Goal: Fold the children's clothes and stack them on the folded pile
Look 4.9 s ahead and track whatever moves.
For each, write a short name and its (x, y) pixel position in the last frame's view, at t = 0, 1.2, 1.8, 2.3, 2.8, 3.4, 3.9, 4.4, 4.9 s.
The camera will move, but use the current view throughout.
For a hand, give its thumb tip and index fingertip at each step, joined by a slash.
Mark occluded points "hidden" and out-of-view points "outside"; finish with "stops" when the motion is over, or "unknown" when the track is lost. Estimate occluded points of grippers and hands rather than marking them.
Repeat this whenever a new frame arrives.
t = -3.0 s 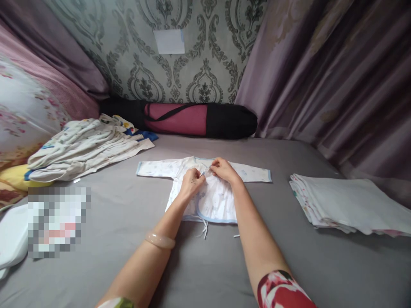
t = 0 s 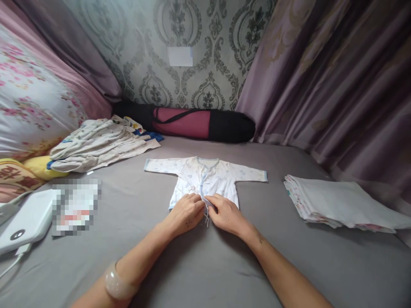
left hand: (203, 208)/(202, 211) (228, 184)/(238, 182) (238, 185)/(239, 177) (213, 178)/(216, 173) (210, 177)/(215, 172) (194, 168)/(196, 163) (174, 202)/(173, 192) (172, 205)/(175, 204) (174, 204)/(174, 208)
right hand: (211, 206)/(202, 201) (235, 207)/(239, 219) (241, 213)/(244, 220) (217, 180)/(219, 171) (211, 205)/(209, 188) (213, 222)/(200, 218) (180, 183)/(184, 172) (178, 185)/(183, 172) (183, 167)/(189, 160)

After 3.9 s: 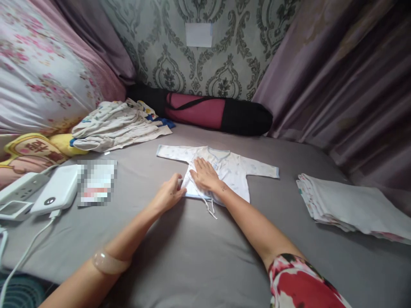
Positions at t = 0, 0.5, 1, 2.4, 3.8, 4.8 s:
left hand: (185, 188)/(184, 179) (183, 191)/(185, 190) (185, 190)/(184, 194) (186, 191)/(184, 195) (185, 194)/(186, 195) (187, 193)/(189, 191)
right hand: (190, 170)/(194, 160) (189, 173)/(193, 160) (194, 156)/(200, 149) (218, 171)/(217, 162) (203, 218)/(199, 220) (217, 181)/(216, 169)

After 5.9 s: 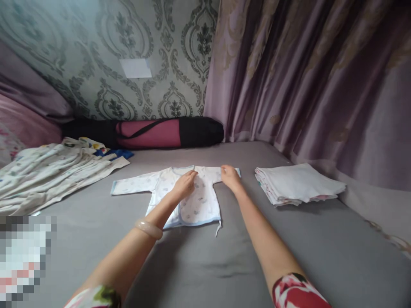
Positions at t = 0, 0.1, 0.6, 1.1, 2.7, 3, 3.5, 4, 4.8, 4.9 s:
left hand: (190, 183)/(200, 175) (192, 182)/(202, 175) (205, 179)/(202, 171) (210, 180)/(205, 170) (185, 175)/(184, 167) (183, 173)/(189, 167) (179, 176)/(183, 166) (172, 172)/(170, 166) (132, 179)/(130, 177) (128, 180)/(126, 178)
right hand: (222, 171)/(219, 169) (231, 167)/(229, 166) (235, 171)/(236, 172) (237, 163)/(233, 163) (211, 155)/(205, 154) (214, 159)/(211, 157) (196, 175)/(202, 167) (196, 174)/(202, 166) (178, 179)/(179, 172) (178, 180)/(179, 173)

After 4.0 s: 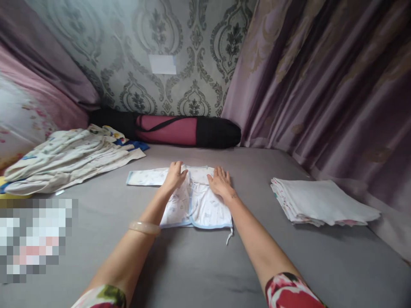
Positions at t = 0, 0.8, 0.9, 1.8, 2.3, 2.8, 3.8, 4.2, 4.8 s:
left hand: (185, 171)/(184, 164) (147, 172)/(145, 169) (143, 172)/(141, 170) (133, 172)/(131, 174) (138, 159)/(140, 159) (170, 153)/(173, 159) (177, 179)/(177, 168) (179, 175)/(179, 166) (184, 179)/(180, 171)
right hand: (208, 176)/(215, 168) (191, 178)/(192, 171) (191, 180)/(191, 172) (167, 175)/(170, 171) (163, 177)/(169, 168) (201, 168)/(195, 171) (206, 175)/(204, 170) (199, 173)/(196, 164) (188, 179)/(193, 170)

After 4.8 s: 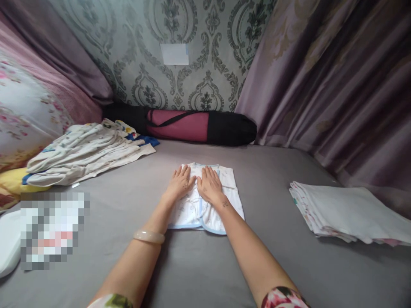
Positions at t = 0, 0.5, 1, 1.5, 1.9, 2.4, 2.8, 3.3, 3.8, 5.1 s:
left hand: (195, 177)/(190, 169) (196, 177)/(193, 169) (196, 178)/(198, 169) (176, 167)/(179, 160) (170, 166)/(173, 161) (171, 168)/(175, 162) (184, 177)/(190, 170) (197, 180)/(196, 174) (196, 182)/(195, 173) (206, 215)/(207, 198)
right hand: (199, 178)/(204, 168) (205, 177)/(207, 168) (200, 177)/(199, 167) (192, 174)/(194, 164) (186, 174)/(192, 166) (177, 169)/(182, 162) (202, 171)/(208, 165) (216, 173)/(221, 166) (237, 207)/(234, 202) (211, 216)/(210, 198)

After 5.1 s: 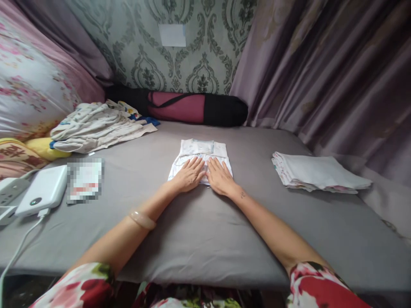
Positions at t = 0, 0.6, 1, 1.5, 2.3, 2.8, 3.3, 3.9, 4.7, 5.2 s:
white baby shirt with blue trim: (202, 162) (203, 162) (202, 162) (202, 162) (202, 150) stops
left hand: (203, 173)/(204, 163) (187, 182)/(188, 168) (172, 183)/(176, 184) (173, 179)/(179, 178) (178, 147)/(179, 148) (181, 141)/(184, 141) (182, 140)/(183, 142) (194, 143)/(195, 139) (199, 147)/(199, 142) (196, 148)/(196, 143)
right hand: (207, 173)/(207, 162) (222, 182)/(218, 174) (234, 187)/(224, 184) (236, 185)/(222, 179) (232, 153)/(226, 150) (227, 144)/(223, 143) (227, 144)/(226, 144) (214, 142)/(214, 136) (203, 147)/(200, 141) (199, 149)/(198, 142)

